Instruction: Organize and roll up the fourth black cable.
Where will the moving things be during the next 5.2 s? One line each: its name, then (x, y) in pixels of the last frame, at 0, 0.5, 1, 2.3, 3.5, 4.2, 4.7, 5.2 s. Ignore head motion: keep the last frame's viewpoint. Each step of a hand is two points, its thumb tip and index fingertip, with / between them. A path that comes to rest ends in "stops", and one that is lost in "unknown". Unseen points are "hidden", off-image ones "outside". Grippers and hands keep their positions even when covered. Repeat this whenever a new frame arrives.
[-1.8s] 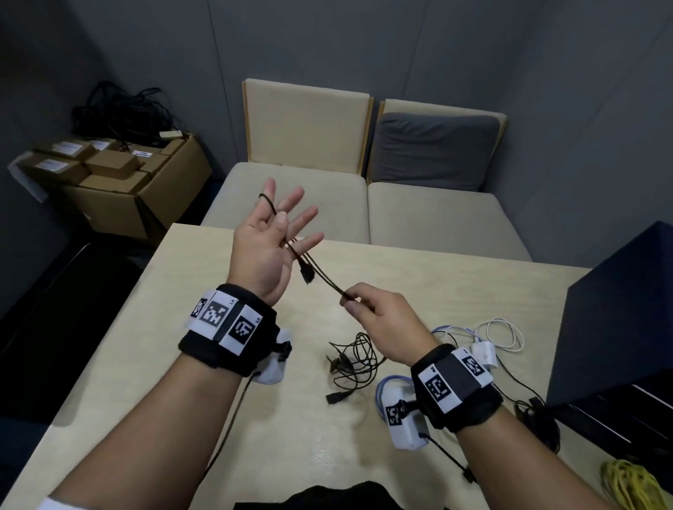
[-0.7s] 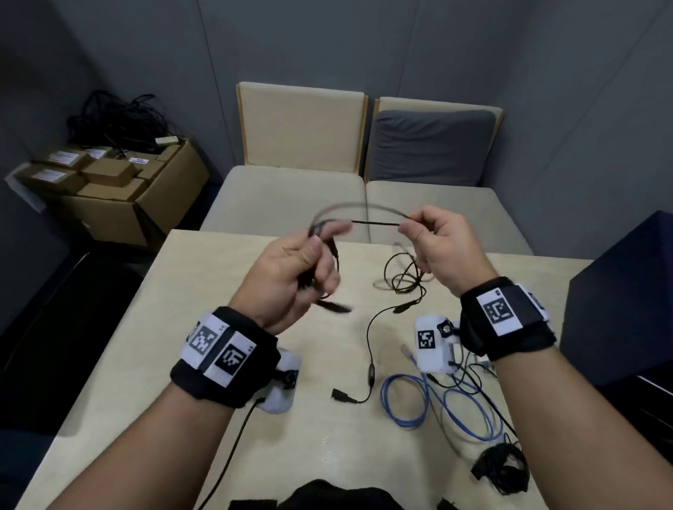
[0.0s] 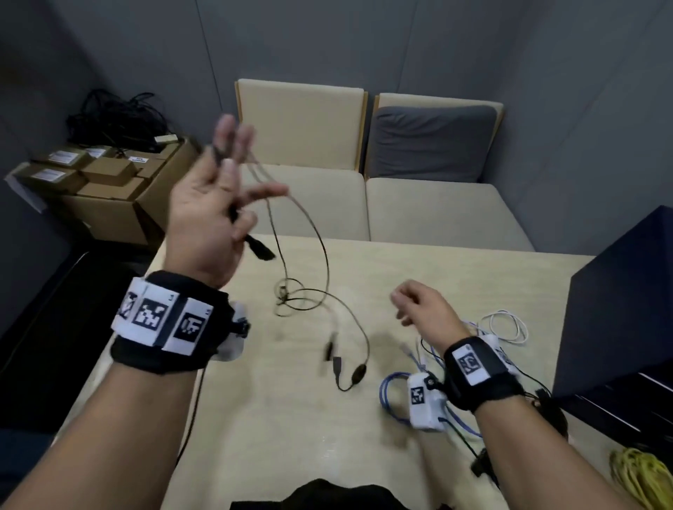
thin black cable with inline switch: (297, 284) (335, 218) (356, 291) (340, 284) (359, 270) (353, 277) (349, 285) (351, 287)
left hand: (234, 156)/(239, 119) (265, 111)/(300, 79) (369, 295)/(339, 223) (345, 263)/(332, 248) (294, 270)/(296, 262) (210, 214)/(210, 209) (368, 274)/(364, 266) (355, 274)/(368, 272)
right hand: (388, 295)/(391, 302) (304, 289)/(302, 270) (353, 278)/(340, 293) (383, 265)/(388, 273) (493, 237)/(497, 254) (457, 270)/(456, 282) (390, 248)/(395, 262) (374, 286)/(374, 269)

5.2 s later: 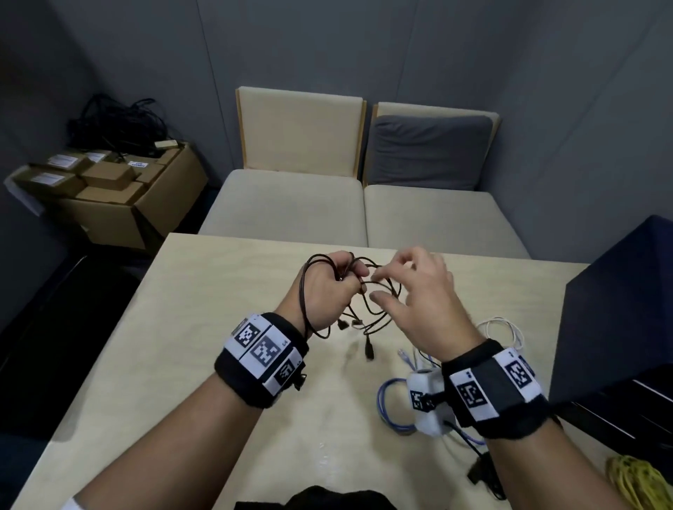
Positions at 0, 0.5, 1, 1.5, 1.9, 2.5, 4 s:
thin black cable with inline switch: (349, 292) (342, 291) (282, 336) (303, 272) (294, 251) (350, 292) (344, 309)
left hand: (353, 279)/(366, 278) (300, 284)/(313, 287) (318, 194)/(336, 213) (177, 125)/(201, 137) (107, 201)/(111, 196) (373, 257)/(365, 258) (365, 279)/(362, 269)
right hand: (372, 291)/(372, 275) (513, 246)/(517, 249) (313, 303)/(319, 261) (387, 258)/(401, 264) (468, 249)/(471, 272) (400, 238)/(392, 259) (366, 282)/(363, 275)

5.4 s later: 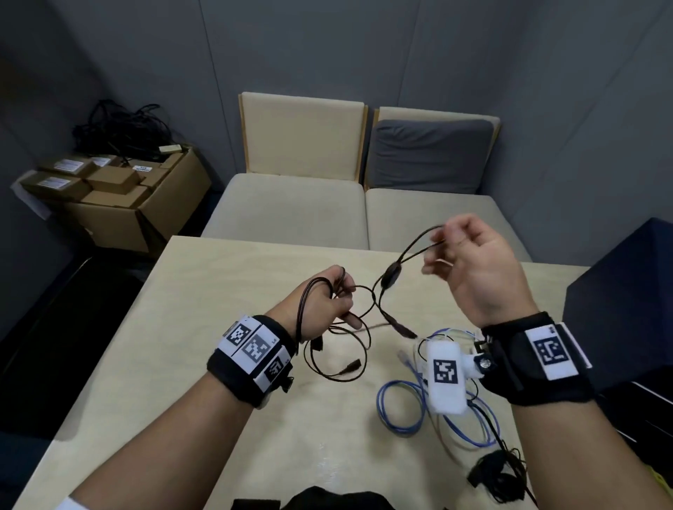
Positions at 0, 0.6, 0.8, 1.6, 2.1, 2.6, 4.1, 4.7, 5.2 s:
thin black cable with inline switch: (357, 310) (325, 305) (308, 309) (312, 255) (307, 275) (306, 253) (354, 244) (301, 275) (296, 271)
left hand: (346, 297)/(353, 292) (315, 249)/(309, 244) (316, 215)/(319, 213) (299, 233)/(302, 228) (325, 266)/(317, 253) (299, 233)/(287, 235) (147, 227)/(157, 228) (286, 168)/(297, 176) (256, 176)/(268, 186)
right hand: (446, 217)/(450, 231) (466, 261)/(469, 264) (335, 306)/(340, 281) (367, 211)/(363, 238) (347, 240)/(365, 243) (396, 189)/(392, 192) (629, 243)/(615, 255) (355, 302)/(351, 268) (320, 285)/(313, 286)

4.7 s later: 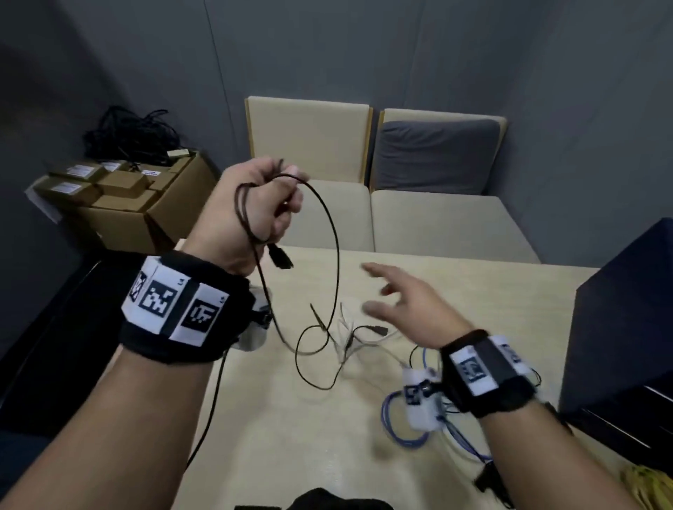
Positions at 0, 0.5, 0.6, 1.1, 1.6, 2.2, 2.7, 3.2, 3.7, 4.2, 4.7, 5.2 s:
thin black cable with inline switch: (305, 279) (299, 274) (302, 280) (308, 281) (355, 280) (370, 265) (358, 274) (366, 274) (386, 261) (324, 263) (341, 299) (346, 306)
left hand: (289, 173)/(301, 180) (260, 180)/(272, 190) (264, 194)/(277, 199) (293, 201)/(306, 204) (324, 270)/(322, 286) (299, 236)/(298, 257) (255, 228)/(256, 241) (285, 207)/(285, 235) (286, 228)/(275, 249) (304, 257)/(290, 243) (351, 232)/(350, 243) (364, 215)/(354, 228)
right hand: (359, 304)/(355, 271) (323, 289)/(317, 290) (332, 282)/(330, 286) (340, 278)/(339, 277) (449, 216)/(443, 208) (464, 247)/(457, 267) (462, 262)/(487, 267) (463, 293)/(478, 304) (501, 229)/(530, 227) (506, 228)/(518, 210) (331, 295)/(341, 227) (323, 291)/(326, 268)

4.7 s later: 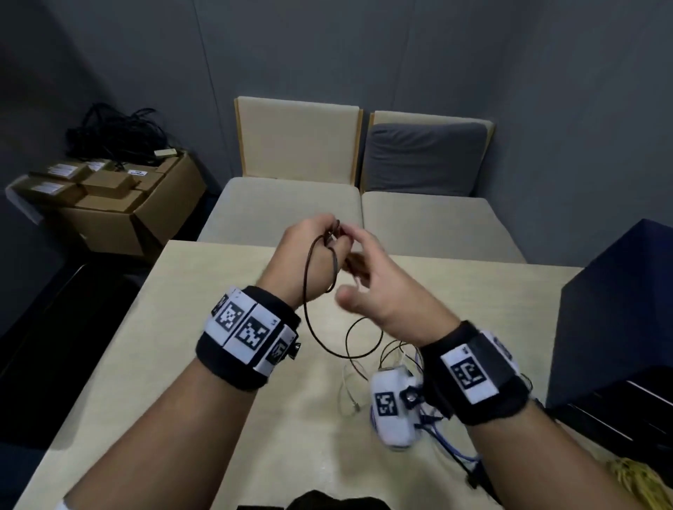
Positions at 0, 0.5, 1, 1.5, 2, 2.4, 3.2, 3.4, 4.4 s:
thin black cable with inline switch: (336, 300) (342, 307) (359, 304) (358, 288) (403, 283) (394, 283) (329, 280) (316, 279) (346, 254)
left hand: (345, 233)/(345, 244) (358, 216)/(349, 229) (351, 235)/(339, 250) (351, 238)/(345, 236) (358, 281)/(341, 303) (358, 290)/(385, 278) (298, 239)/(276, 196) (295, 238)/(271, 196) (317, 220)/(345, 207)
right hand: (329, 295)/(336, 228) (320, 291)/(321, 269) (349, 284)/(343, 258) (321, 294)/(338, 282) (417, 241)/(426, 263) (411, 222)/(413, 241) (362, 317)/(359, 327) (347, 335)/(342, 339) (380, 262)/(377, 276)

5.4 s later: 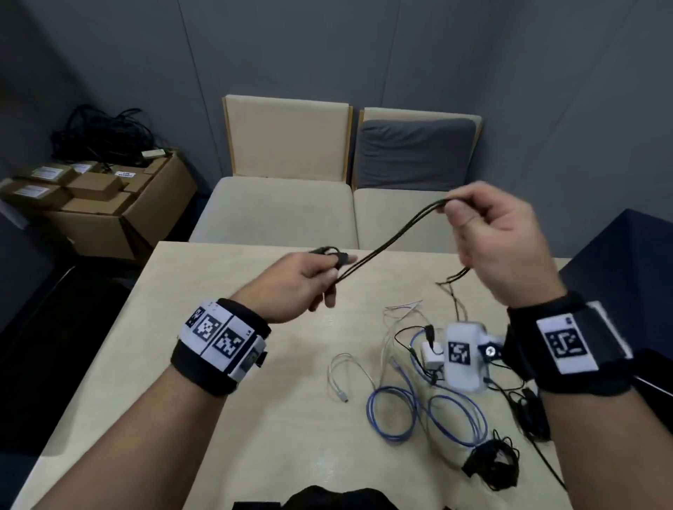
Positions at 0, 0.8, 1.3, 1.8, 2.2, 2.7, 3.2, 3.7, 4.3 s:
thin black cable with inline switch: (384, 247) (305, 188) (364, 256) (357, 235) (314, 227) (348, 273) (358, 266) (326, 260) (321, 252)
left hand: (334, 272)/(357, 270) (262, 155)/(258, 123) (329, 262)/(346, 247) (337, 211)/(373, 195) (292, 204)/(300, 182) (344, 258)/(352, 268) (348, 245)/(361, 243) (325, 236)/(330, 225) (287, 222)/(304, 221)
right hand: (446, 198)/(439, 206) (382, 270)/(377, 282) (417, 230)/(422, 239) (394, 223)/(392, 245) (359, 298)/(353, 309) (388, 267)/(380, 269) (369, 248)/(366, 276) (337, 320)/(334, 320) (353, 319)/(350, 312)

